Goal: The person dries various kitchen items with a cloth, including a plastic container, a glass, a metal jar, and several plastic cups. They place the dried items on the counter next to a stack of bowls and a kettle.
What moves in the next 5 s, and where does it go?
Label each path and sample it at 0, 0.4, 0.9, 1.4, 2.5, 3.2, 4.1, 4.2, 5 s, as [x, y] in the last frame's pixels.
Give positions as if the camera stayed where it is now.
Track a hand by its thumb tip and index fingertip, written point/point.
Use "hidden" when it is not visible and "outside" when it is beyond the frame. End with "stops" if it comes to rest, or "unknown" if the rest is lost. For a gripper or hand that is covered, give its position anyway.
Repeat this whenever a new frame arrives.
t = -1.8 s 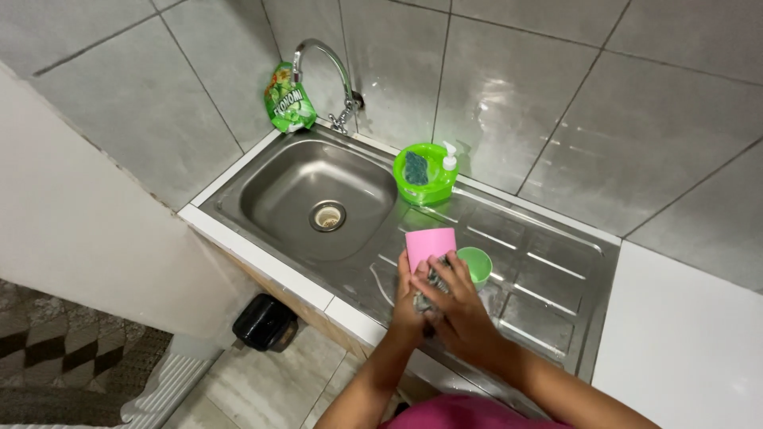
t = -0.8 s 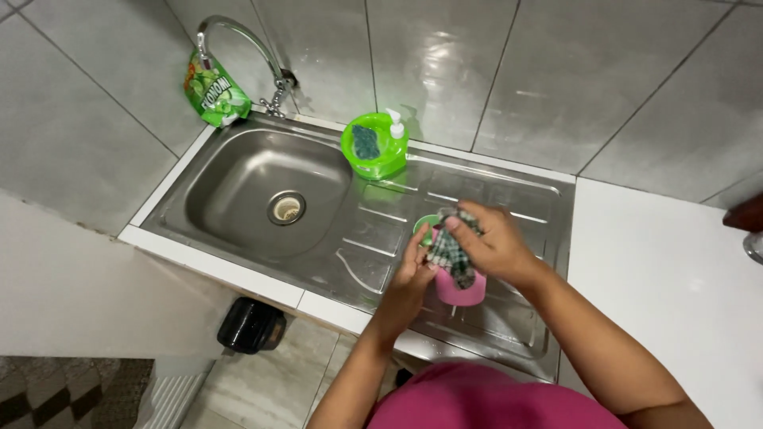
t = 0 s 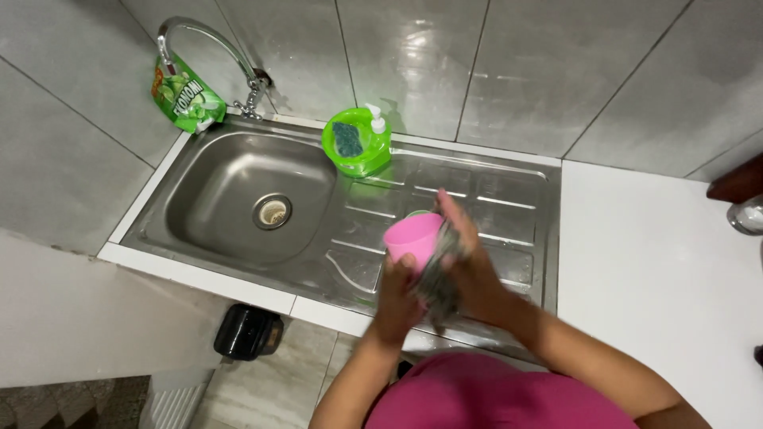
pink plastic cup: [415, 244] [428, 239] [506, 249] [608, 307] [739, 330] [726, 245] outside outside outside
green and white checkered cloth: [439, 274] [458, 279] [511, 292] [645, 268] hidden [728, 264] outside outside [573, 260]
left hand: [408, 257]/[426, 225] [416, 243]/[413, 196] [522, 288]/[478, 213] [603, 351]/[586, 258] [682, 351]/[735, 306] [677, 317]/[663, 242] [497, 275]/[485, 261] [487, 273]/[474, 261] [440, 250]/[407, 221]
right hand: [431, 272]/[440, 211] [461, 259]/[447, 226] [507, 283]/[496, 269] [638, 267]/[655, 227] [653, 365]/[677, 312] [703, 278]/[730, 241] outside outside [560, 274]/[563, 248]

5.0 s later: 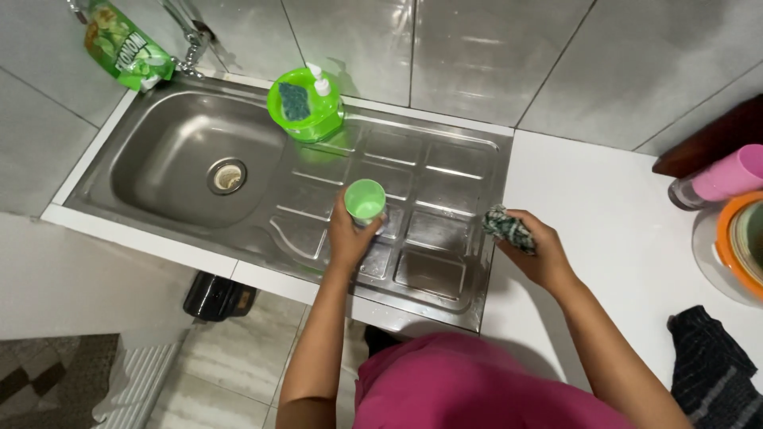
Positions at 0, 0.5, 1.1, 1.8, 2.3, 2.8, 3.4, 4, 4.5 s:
light green plastic cup: [365, 203] [362, 195] [410, 199] [429, 193] [442, 203] [465, 202] [468, 229] [476, 232] [467, 219]
green and white checkered cloth: [509, 229] [491, 232] [488, 198] [448, 223] [483, 222] [478, 214] [494, 198] [505, 195] [502, 223]
left hand: [383, 216]/[351, 185] [383, 210]/[340, 178] [385, 192]/[406, 186] [406, 189]/[442, 183] [409, 193]/[457, 184] [446, 191]/[444, 167] [465, 227]/[473, 205] [454, 217]/[482, 197] [441, 210]/[456, 185]
right hand: [497, 242]/[501, 216] [478, 245]/[480, 221] [477, 210]/[493, 173] [448, 252]/[441, 222] [478, 237]/[496, 198] [477, 234]/[486, 194] [509, 205]/[496, 181] [496, 228]/[509, 202] [472, 257]/[478, 235]

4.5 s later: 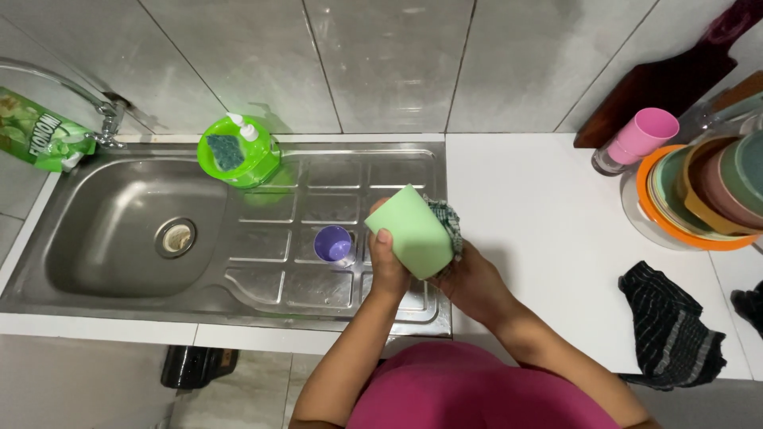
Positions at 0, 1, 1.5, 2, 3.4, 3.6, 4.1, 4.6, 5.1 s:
light green plastic cup: [411, 231] [456, 273] [437, 244] [480, 266] [683, 95] [668, 106] [655, 122] stops
purple plastic cup: [333, 244] [333, 244] [333, 244] [333, 244] [333, 244] [333, 244] [333, 244] [325, 247] [160, 248]
green and white checkered cloth: [447, 226] [473, 253] [491, 243] hidden hidden [665, 109] [650, 135] [529, 250] [486, 253]
left hand: [380, 231]/[395, 199] [467, 308]/[457, 260] [456, 273]/[437, 219] [473, 293]/[475, 244] [438, 248]/[419, 223] [395, 259]/[377, 238] [306, 272]/[290, 255] [347, 255]/[310, 231] [136, 267]/[172, 243]
right hand: [425, 266]/[428, 242] [461, 243]/[453, 196] [497, 232]/[499, 211] [460, 319]/[460, 293] [681, 120]/[671, 99] [675, 120]/[664, 99] [645, 135]/[654, 120] [523, 247]/[519, 230] [483, 244]/[480, 228]

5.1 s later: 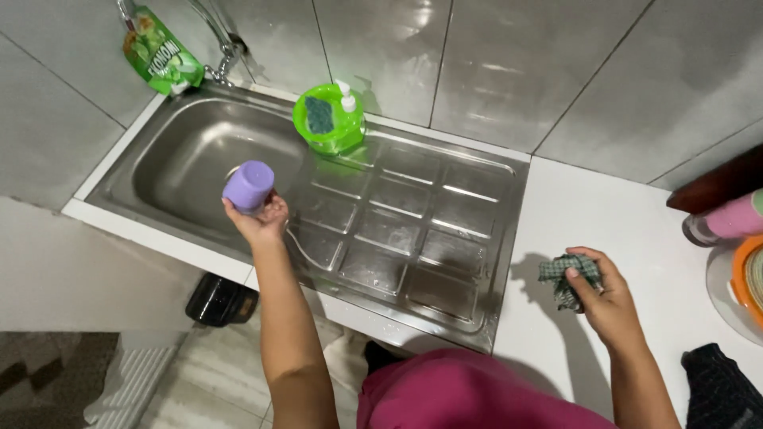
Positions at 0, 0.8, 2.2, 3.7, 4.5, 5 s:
purple plastic cup: [248, 187] [506, 219] [548, 236] [554, 245] [561, 287] [564, 271]
green and white checkered cloth: [569, 279] [507, 244] [572, 251] [563, 275] [570, 270] [575, 266]
left hand: [223, 198]/[255, 187] [490, 222]/[479, 194] [518, 223]/[516, 207] [565, 288]/[542, 218] [557, 318]/[564, 261] [563, 314]/[571, 250]
right hand: [569, 270]/[568, 253] [491, 273]/[491, 245] [561, 256]/[581, 224] [605, 251]/[553, 243] [554, 270]/[567, 227] [569, 264]/[585, 228]

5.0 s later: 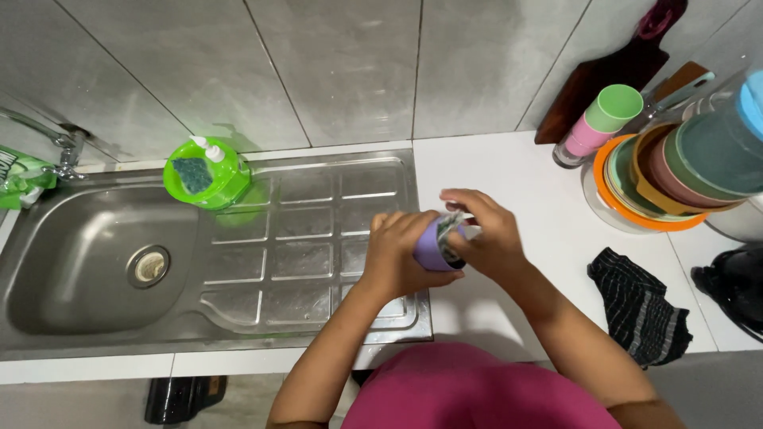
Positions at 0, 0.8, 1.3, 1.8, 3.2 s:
purple plastic cup: [436, 244] [432, 239] [447, 242] [574, 119] hidden
green and white checkered cloth: [452, 232] [462, 251] [468, 261] [602, 120] [317, 213]
left hand: [458, 280]/[442, 220] [441, 268]/[426, 214] [451, 274]/[450, 214] [453, 260]/[431, 209] [274, 292]/[256, 277]
right hand: [448, 232]/[447, 194] [410, 300]/[431, 260] [448, 276]/[463, 259] [586, 133]/[608, 116] [297, 209]/[286, 194]

